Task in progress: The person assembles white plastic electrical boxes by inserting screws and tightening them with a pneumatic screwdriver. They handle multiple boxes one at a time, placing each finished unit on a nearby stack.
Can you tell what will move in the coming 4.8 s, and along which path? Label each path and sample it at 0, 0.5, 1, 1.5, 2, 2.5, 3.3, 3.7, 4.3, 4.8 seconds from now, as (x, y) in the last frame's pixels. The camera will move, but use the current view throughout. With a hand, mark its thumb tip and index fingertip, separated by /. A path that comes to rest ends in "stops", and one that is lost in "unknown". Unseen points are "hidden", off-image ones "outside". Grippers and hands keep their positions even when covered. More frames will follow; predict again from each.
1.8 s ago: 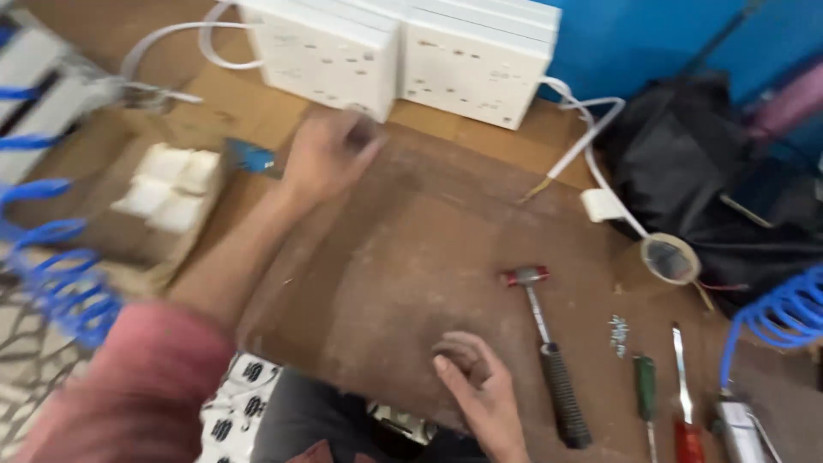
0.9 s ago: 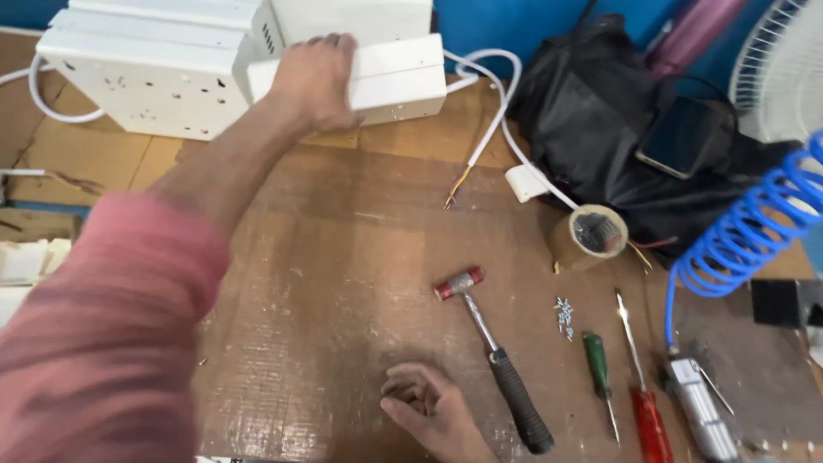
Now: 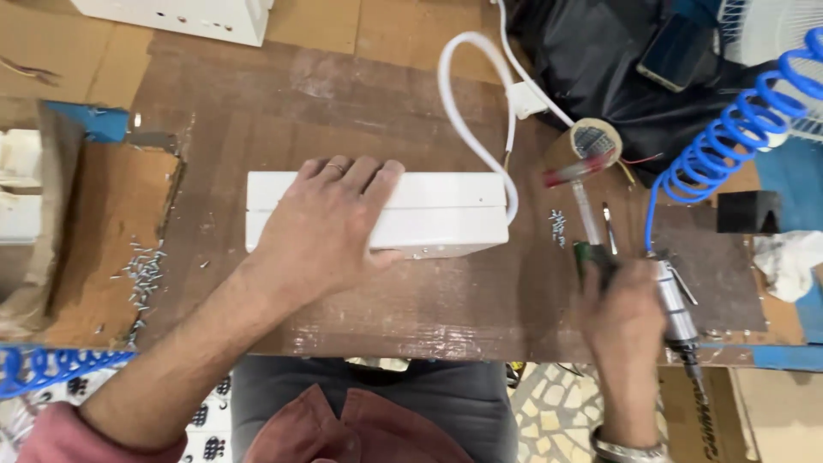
white electrical box with cable: (378, 212) (375, 200) (391, 198) (367, 197) (355, 194) (363, 193) (366, 195) (368, 196) (372, 201) (370, 204)
red-headed mallet with black grip: (594, 247) (551, 255) (498, 256) (498, 256) (498, 256) (498, 256) (498, 256) (498, 256) (498, 256) (547, 239)
small silver screw: hidden hidden hidden hidden (503, 159) (480, 182) (469, 182) (475, 182) stops
left hand: (403, 255)/(387, 162) (475, 237)/(439, 151) (479, 236)/(434, 155) (475, 225)/(434, 148) (462, 226)/(424, 151) (474, 227)/(434, 154) (473, 226)/(432, 160) (474, 228)/(434, 156) (481, 230)/(435, 152) (473, 233)/(428, 157)
right hand: (590, 271)/(626, 265) (547, 285)/(562, 258) (555, 236)/(562, 228) (560, 214)/(570, 215) (518, 171)/(515, 159) (488, 193)/(486, 180) (480, 188)/(483, 174) (484, 192)/(480, 176) (538, 226)/(543, 211) (533, 270)/(559, 254)

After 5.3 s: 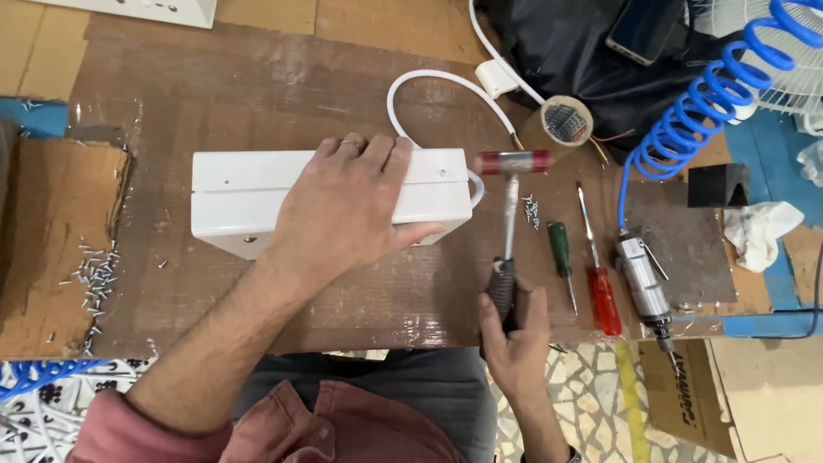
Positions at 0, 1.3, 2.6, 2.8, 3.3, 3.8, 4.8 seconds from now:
white electrical box with cable: (332, 201) (325, 202) (313, 198) (315, 197) (323, 200) stops
red-headed mallet with black grip: (507, 255) (466, 240) stops
silver pneumatic screwdriver with blue hose: (644, 283) (655, 284) (532, 28) (526, 27) (478, 44) (485, 41) (503, 66)
small silver screw: (442, 171) (442, 171) (424, 171) (426, 170) (434, 169) (435, 164) hidden
left hand: (442, 226)/(391, 140) (444, 225)/(393, 150) (411, 176)/(414, 172) (412, 176)/(415, 173) (426, 177)/(425, 168) (423, 172)/(430, 168) (415, 169)/(431, 171)
right hand: (481, 303)/(500, 277) (608, 259)/(640, 251) (460, 50)/(462, 5) (449, 61)/(445, 8) (438, 123)/(400, 66) (406, 64)/(431, 2) (422, 96)/(446, 33)

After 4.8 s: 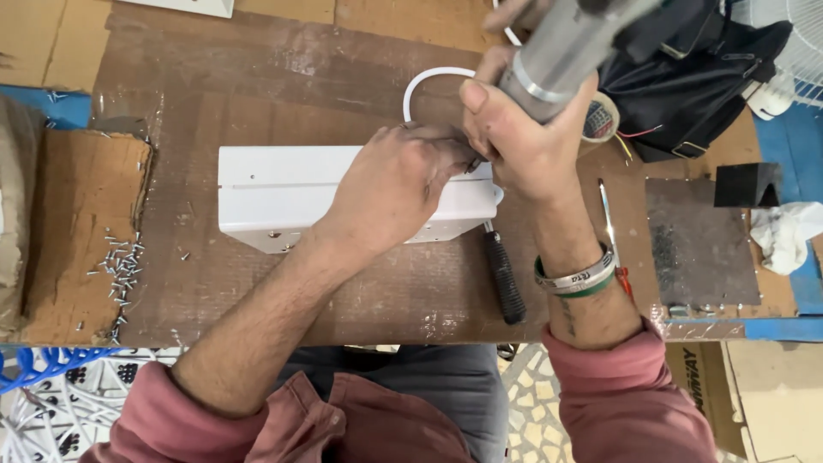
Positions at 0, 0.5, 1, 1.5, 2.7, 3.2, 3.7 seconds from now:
silver pneumatic screwdriver with blue hose: (556, 58) (579, 70) (593, 52) (718, 104) (533, 237) stops
red-handled screwdriver: (617, 261) (617, 261) (617, 261) (617, 261) (621, 271) (797, 237) (658, 132)
right hand: (467, 89)/(495, 24) (481, 102)/(515, 49) (505, 83)/(529, 8) (621, 101)/(658, 50) (604, 286)/(630, 278) outside outside/(818, 94)

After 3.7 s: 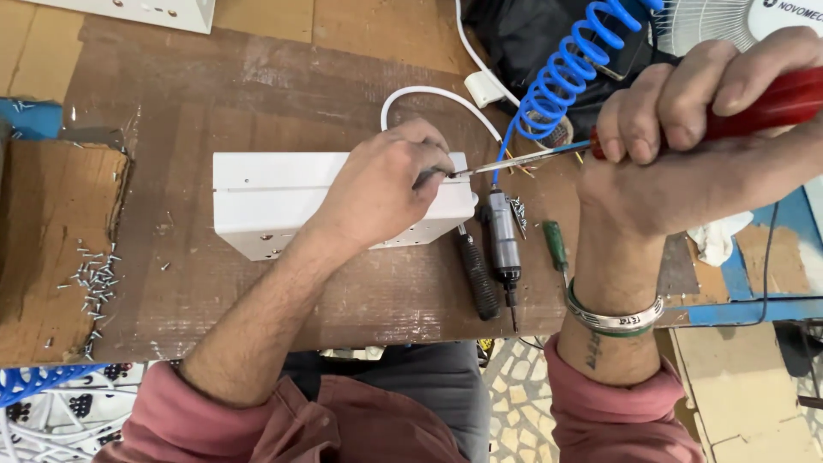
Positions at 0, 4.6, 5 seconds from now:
red-handled screwdriver: (617, 139) (553, 58) (769, 194)
left hand: (431, 178)/(446, 173) (457, 179)/(433, 161) (439, 241)/(433, 239)
right hand: outside/(736, 106) outside (733, 183)/(760, 178)

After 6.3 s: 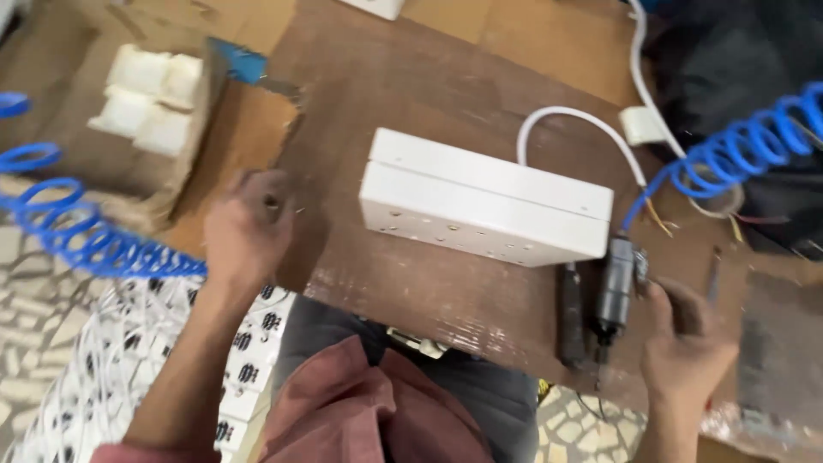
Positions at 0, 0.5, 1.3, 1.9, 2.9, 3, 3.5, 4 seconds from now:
white electrical box with cable: (484, 199) (476, 192) (473, 181) (471, 184) (469, 185) (470, 185) (468, 198) (470, 194)
small silver screw: hidden (622, 225) (578, 189) (577, 196) (578, 193) (577, 193) (584, 197) (592, 201)
left hand: (287, 204)/(285, 183) (568, 256)/(554, 164) (567, 240)/(553, 162) (569, 240)/(545, 163) (567, 242)/(538, 173) (566, 242)/(542, 169) (553, 251)/(538, 174) (559, 253)/(552, 167)
right hand: (653, 296)/(661, 284) (622, 234)/(626, 224) (590, 200)/(590, 185) (586, 212)/(591, 168) (588, 201)/(611, 173) (589, 200)/(612, 177) (586, 215)/(601, 168) (599, 209)/(654, 196)

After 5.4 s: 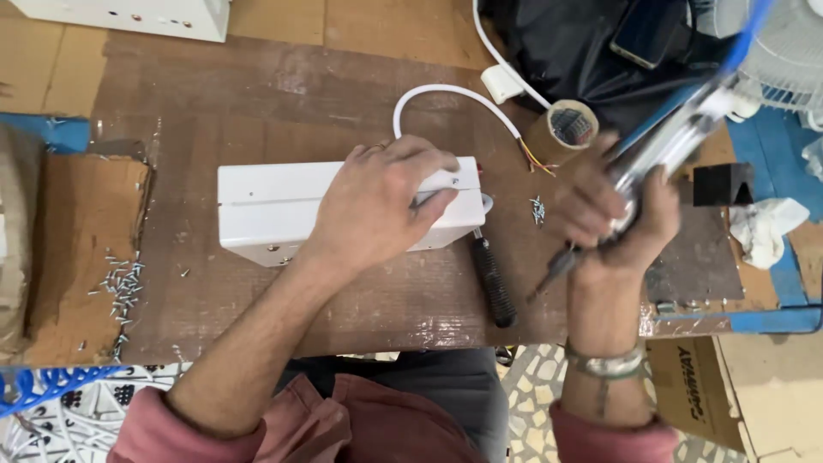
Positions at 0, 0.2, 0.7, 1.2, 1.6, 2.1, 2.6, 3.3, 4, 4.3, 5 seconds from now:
white electrical box with cable: (350, 210) (354, 212) (352, 209) (352, 208) (352, 212) (352, 215) (354, 211) (354, 212) (356, 209) (355, 207) (307, 212)
silver pneumatic screwdriver with blue hose: (649, 167) (639, 94) (556, 66) (532, 61) (532, 72) (537, 82) (544, 92) (536, 92) (533, 100) (531, 102) (748, 302)
left hand: (449, 193)/(446, 166) (440, 188)/(445, 183) (441, 184)/(444, 176) (443, 185)/(444, 173) (451, 182)/(456, 179) (457, 184)/(452, 185) (443, 181)/(456, 181) (442, 178)/(454, 182) (440, 175)/(452, 182) (441, 175)/(450, 182) (526, 224)/(535, 214)
right hand: (635, 172)/(596, 141) (581, 93)/(590, 47) (487, 87)/(495, 30) (464, 75)/(486, 61) (465, 91)/(473, 91) (465, 114)/(467, 47) (470, 111)/(488, 59) (479, 113)/(492, 81) (477, 124)/(493, 78) (466, 125)/(482, 111) (720, 288)/(706, 286)

